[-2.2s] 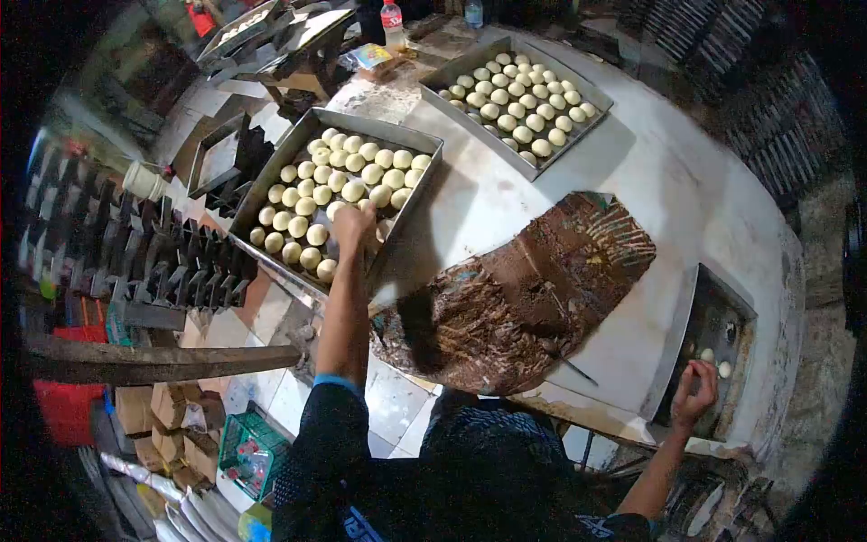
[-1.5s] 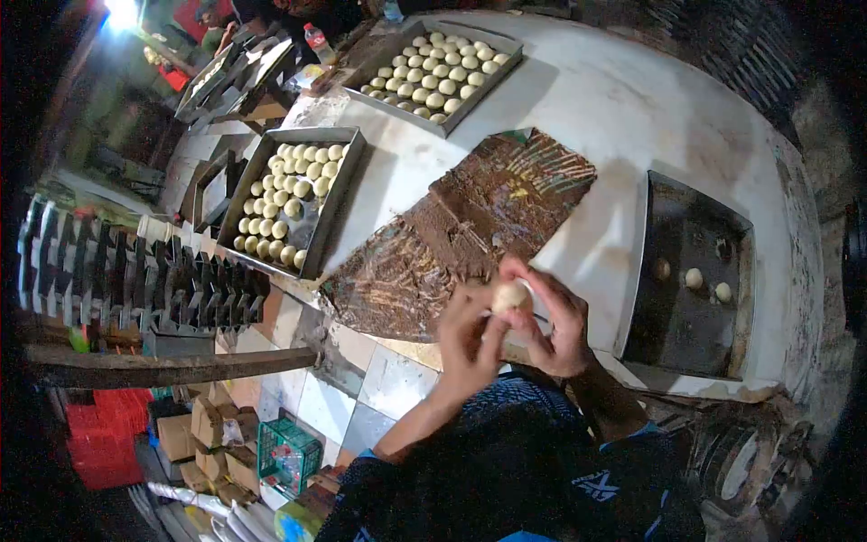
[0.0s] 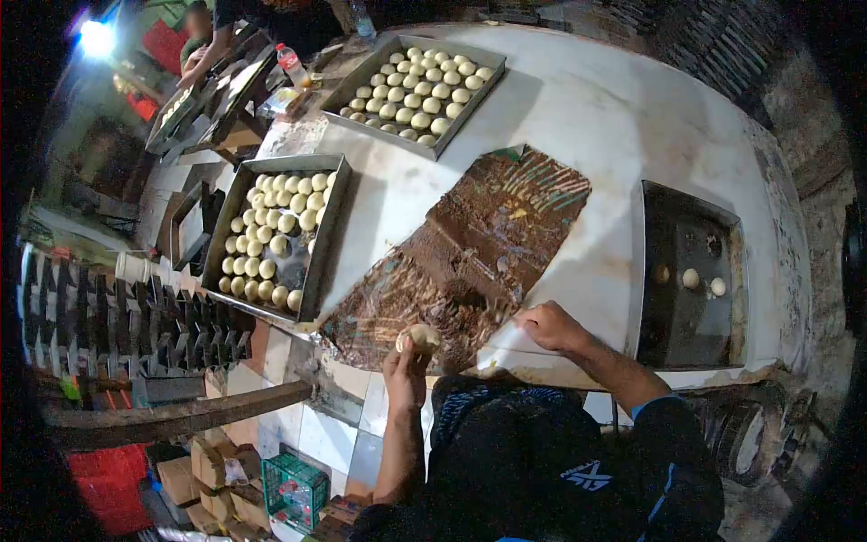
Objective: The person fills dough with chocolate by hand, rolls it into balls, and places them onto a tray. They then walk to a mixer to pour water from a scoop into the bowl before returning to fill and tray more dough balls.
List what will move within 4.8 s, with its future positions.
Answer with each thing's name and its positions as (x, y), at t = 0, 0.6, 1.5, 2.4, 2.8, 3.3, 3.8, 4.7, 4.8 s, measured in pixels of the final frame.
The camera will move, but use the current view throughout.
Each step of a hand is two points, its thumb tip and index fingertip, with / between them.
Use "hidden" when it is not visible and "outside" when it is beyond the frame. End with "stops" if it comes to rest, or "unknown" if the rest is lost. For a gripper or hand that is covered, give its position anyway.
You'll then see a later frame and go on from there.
pale dough ball: (419, 339) (421, 327) (377, 499) (638, 359) (660, 333) stops
pale dough ball: hidden hidden hidden hidden hidden (280, 262) (408, 276) (445, 416) (416, 446)
thin metal spatula: (503, 318) (504, 319) (524, 331) stops
left hand: (406, 337)/(416, 332) (398, 328)/(415, 317) (412, 503)/(374, 483) (665, 355)/(649, 358) (636, 372)/(634, 349) (286, 250)/(283, 258) (410, 287)/(386, 250) (441, 425)/(456, 405) (417, 446)/(434, 437)
right hand: (528, 317)/(517, 310) (514, 328)/(505, 309) (390, 518)/(383, 508) (679, 377)/(685, 361) (660, 335)/(660, 323) (644, 320)/(658, 298) (495, 310)/(498, 300) (464, 388)/(455, 370) (421, 428)/(414, 412)

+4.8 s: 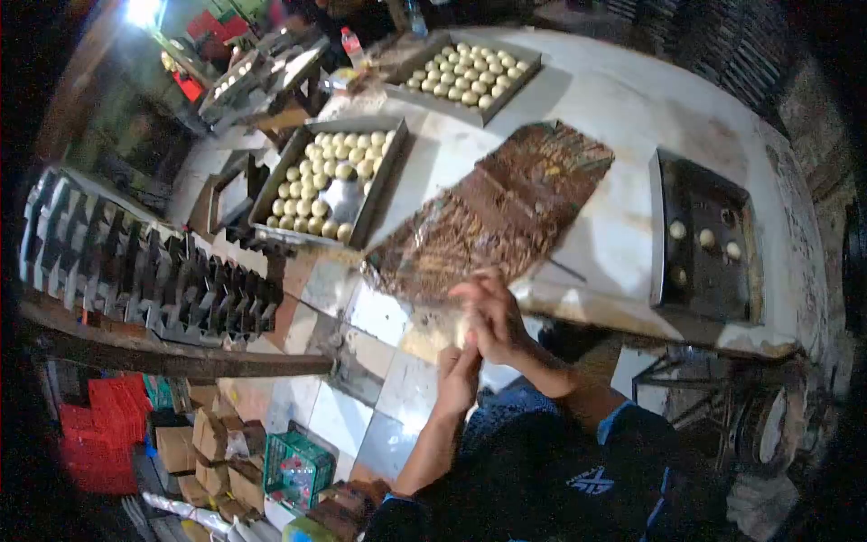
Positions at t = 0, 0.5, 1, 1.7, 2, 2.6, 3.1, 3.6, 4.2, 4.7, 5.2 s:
pale dough ball: (465, 331) (452, 315) (456, 260) (478, 248) (416, 287) (372, 421) (625, 367) (702, 318) (706, 281) hidden hidden
thin metal spatula: (564, 268) (548, 253) (536, 246) (524, 255) (559, 271) (559, 271) (559, 271) (559, 271) (559, 271) hidden hidden
left hand: (466, 330)/(482, 327) (435, 315)/(449, 297) (446, 257)/(452, 248) (461, 248)/(476, 248) (435, 311)/(400, 282) (413, 422)/(376, 398) (647, 382)/(606, 335) (684, 312)/(685, 314) (618, 351)/(614, 336) (432, 522)/(425, 516) outside
right hand: (476, 295)/(465, 294) (555, 263)/(554, 241) (556, 250)/(546, 240) (525, 257)/(523, 243) (423, 299)/(430, 282) (390, 436)/(385, 419) (644, 384)/(649, 364) (732, 319)/(734, 301) (700, 292)/(703, 271) (430, 511)/(412, 506) (441, 432)/(449, 425)

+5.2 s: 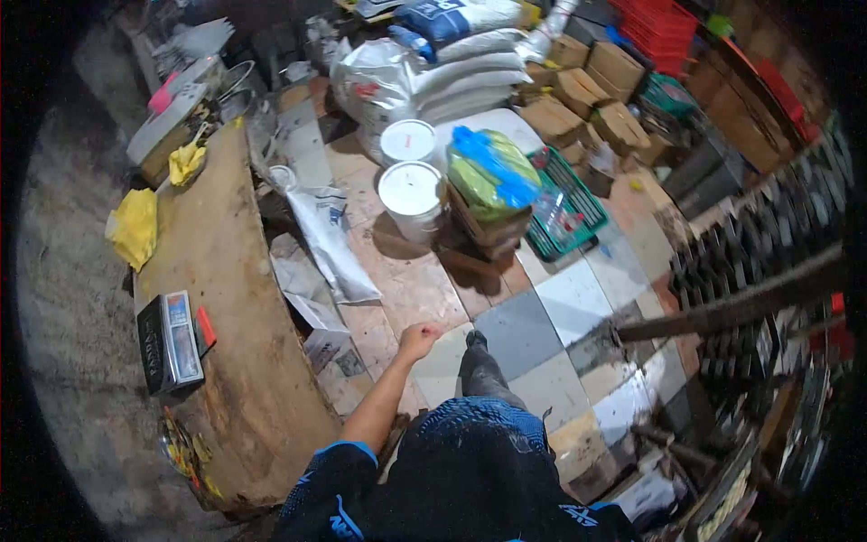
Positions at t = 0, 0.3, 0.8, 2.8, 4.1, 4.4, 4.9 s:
pink plastic water scoop: (161, 99) (161, 99) (161, 99) (164, 85) (237, 68) stops
left hand: (442, 333)/(436, 333) (390, 364)/(386, 363) (339, 297)/(336, 300) (286, 104)/(288, 107) (285, 88)/(288, 91) stops
right hand: (549, 469)/(546, 475) (571, 297)/(575, 300) (423, 179)/(428, 180) (164, 77)/(169, 80) (236, 56)/(238, 58) stops

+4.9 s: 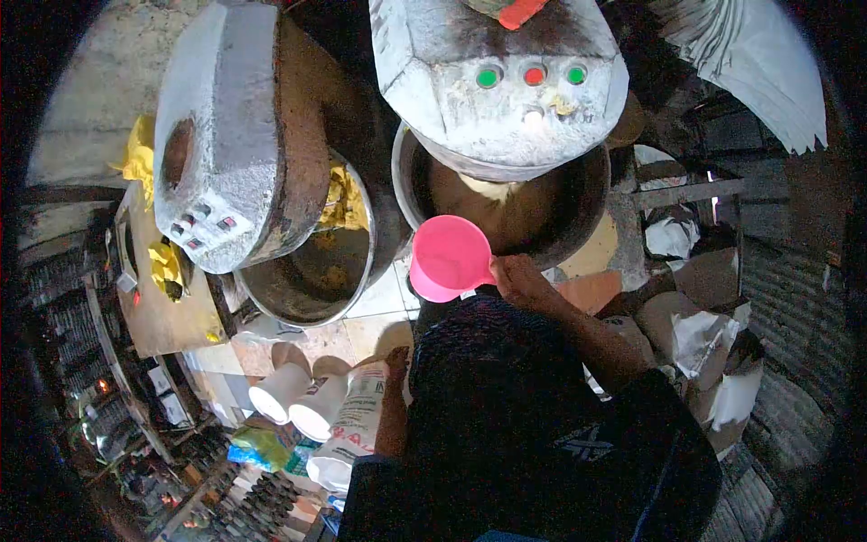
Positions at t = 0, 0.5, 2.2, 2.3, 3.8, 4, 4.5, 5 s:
pink plastic water scoop: (451, 257) (447, 259) (439, 266) (438, 266) (432, 270) (432, 273) (429, 277) (381, 283)
right hand: (493, 260)/(497, 270) (489, 270)/(491, 262) (481, 276)/(483, 264) (482, 275)/(483, 264) (477, 269)/(469, 267) (478, 269)/(472, 264) (478, 276)/(474, 269) (425, 271)/(440, 272)

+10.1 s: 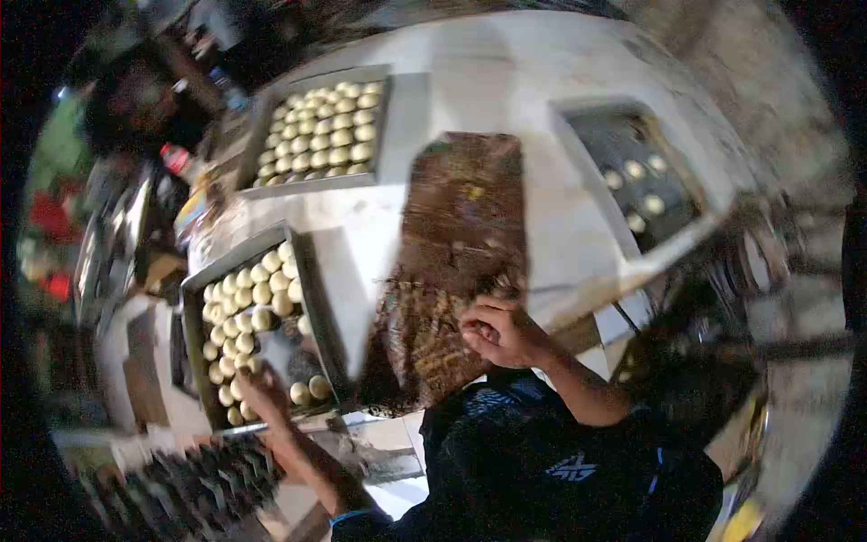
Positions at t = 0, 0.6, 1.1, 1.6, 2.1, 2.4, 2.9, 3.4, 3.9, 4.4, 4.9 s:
pale dough ball: (252, 370) (440, 320) (485, 480) (497, 411) (456, 369) (474, 325) (474, 332) (508, 517) (551, 535) (696, 318) (676, 227)
thin metal spatula: (545, 289) (545, 289) (545, 289) (515, 287) (497, 274) (503, 292) (542, 284) stops
left hand: (261, 363)/(251, 363) (455, 328)/(436, 312) (487, 483)/(480, 464) (488, 421)/(487, 399) (449, 378)/(435, 362) (460, 332)/(464, 322) (460, 344)/(459, 327) (521, 521)/(480, 492) (566, 535)/(545, 515) (717, 316)/(682, 281) (669, 234)/(668, 232)
right hand: (467, 332)/(465, 321) (473, 333)/(441, 293) (481, 457)/(466, 448) (535, 297)/(526, 277) (528, 277)/(505, 270) (522, 282)/(515, 287) (513, 315)/(502, 300) (522, 499)/(511, 497) (570, 526)/(566, 523) (699, 316)/(705, 304) (692, 222)/(685, 214)

